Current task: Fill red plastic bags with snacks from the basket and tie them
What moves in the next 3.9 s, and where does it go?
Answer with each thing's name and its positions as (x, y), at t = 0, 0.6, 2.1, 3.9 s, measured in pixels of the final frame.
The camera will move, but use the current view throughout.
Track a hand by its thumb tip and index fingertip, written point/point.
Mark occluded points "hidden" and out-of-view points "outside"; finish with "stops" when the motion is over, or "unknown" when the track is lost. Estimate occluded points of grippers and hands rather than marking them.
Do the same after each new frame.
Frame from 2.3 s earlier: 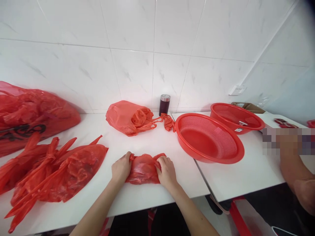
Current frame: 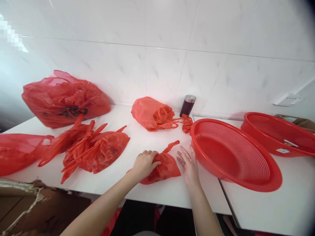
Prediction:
small knotted red plastic bag: (160, 168) (127, 154) (112, 152) (112, 152)
left hand: (160, 162)/(159, 157) (133, 142)/(132, 142) outside unknown
right hand: (185, 153)/(190, 145) (180, 156)/(181, 154) (62, 204)/(34, 206) (62, 201)/(34, 205)

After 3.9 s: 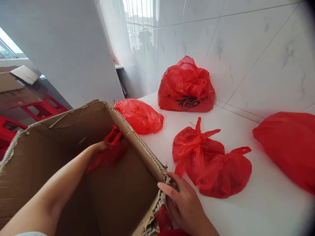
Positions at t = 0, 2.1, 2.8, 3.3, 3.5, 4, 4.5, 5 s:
small knotted red plastic bag: (203, 159) (203, 159) (203, 159) (189, 118) (128, 113) (125, 162) (122, 154) (115, 145)
small knotted red plastic bag: (185, 144) (123, 160) (128, 160) (128, 160) (128, 160) hidden hidden hidden
right hand: (173, 196)/(159, 184) (174, 194)/(160, 184) (171, 192)/(159, 183) (173, 196)/(160, 183) (175, 195)/(160, 184) (174, 193)/(160, 184) (172, 191)/(159, 183) (169, 192)/(159, 183)

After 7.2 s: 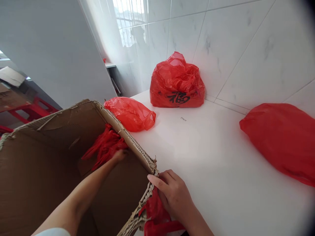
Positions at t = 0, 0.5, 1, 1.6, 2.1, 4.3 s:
small knotted red plastic bag: hidden (113, 147) (116, 151) (117, 150) (119, 153) hidden
right hand: (161, 185)/(148, 177) (162, 185)/(148, 177) (160, 184)/(147, 176) (160, 184)/(147, 176) (160, 183)/(147, 176) outside

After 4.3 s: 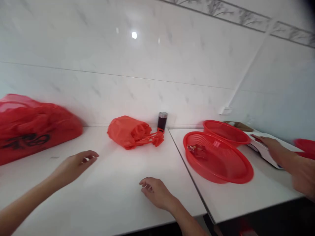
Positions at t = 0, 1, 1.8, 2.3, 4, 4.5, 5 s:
thin red plastic bag: (158, 138) (159, 157) (166, 171) (168, 191) (170, 197) (171, 183) (171, 173)
bunch of red snack packets: (197, 151) (197, 151) (197, 151) (197, 151) (197, 151) (192, 150) (203, 141)
left hand: (94, 158)/(95, 158) (151, 157)/(151, 155) (134, 164)/(131, 160) (154, 171)/(156, 168) (136, 189)/(149, 182) unknown
right hand: (144, 191)/(139, 187) (164, 166)/(158, 160) (204, 187)/(199, 183) (212, 194)/(210, 190) (207, 174)/(189, 159) (193, 153)/(191, 146) (197, 136)/(198, 139)

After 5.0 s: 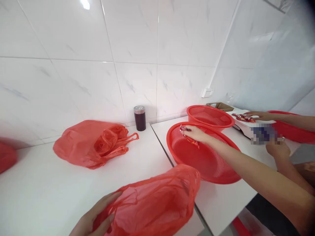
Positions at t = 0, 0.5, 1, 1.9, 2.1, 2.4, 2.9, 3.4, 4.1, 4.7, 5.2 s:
thin red plastic bag: (150, 205) (148, 222) (134, 226) hidden hidden hidden outside outside (109, 208) (108, 214) (105, 215)
bunch of red snack packets: (189, 135) (138, 208) (142, 206) hidden hidden hidden hidden hidden hidden hidden hidden
left hand: (115, 211)/(122, 191) (116, 211)/(124, 186) (96, 222)/(95, 230) (55, 167)/(72, 143) (113, 178)/(111, 191) (89, 165)/(90, 188) (76, 196)/(86, 197) (66, 221)/(80, 220) (91, 190)/(97, 191) (97, 182)/(102, 187) (92, 195)/(97, 199)
right hand: (182, 131)/(183, 134) (142, 220)/(134, 204) (186, 182)/(177, 174) (104, 134)/(104, 126) (35, 153)/(43, 143) (96, 178)/(98, 177) (93, 180)/(89, 173) (140, 180)/(138, 184) (132, 181)/(135, 180) (129, 181)/(136, 177) (132, 184)/(132, 179)

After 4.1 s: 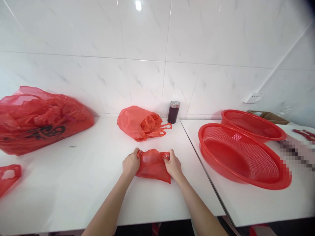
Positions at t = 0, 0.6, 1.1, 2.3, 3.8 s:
thin red plastic bag: (153, 165) (155, 166) (150, 167) (111, 159) (74, 151)
large pale red plastic bag: (139, 123) (139, 123) (139, 123) (139, 123) (172, 150)
bunch of crumpled red plastic bags: (151, 123) (151, 123) (151, 123) (151, 123) (166, 138)
left hand: (137, 152)/(140, 155) (144, 147)/(146, 152) (139, 155)/(140, 159) (106, 150)/(104, 151) (136, 139)/(138, 132)
right hand: (164, 157)/(167, 157) (163, 155)/(168, 154) (164, 159)/(164, 156) (168, 153)/(167, 151) (194, 154)/(198, 145)

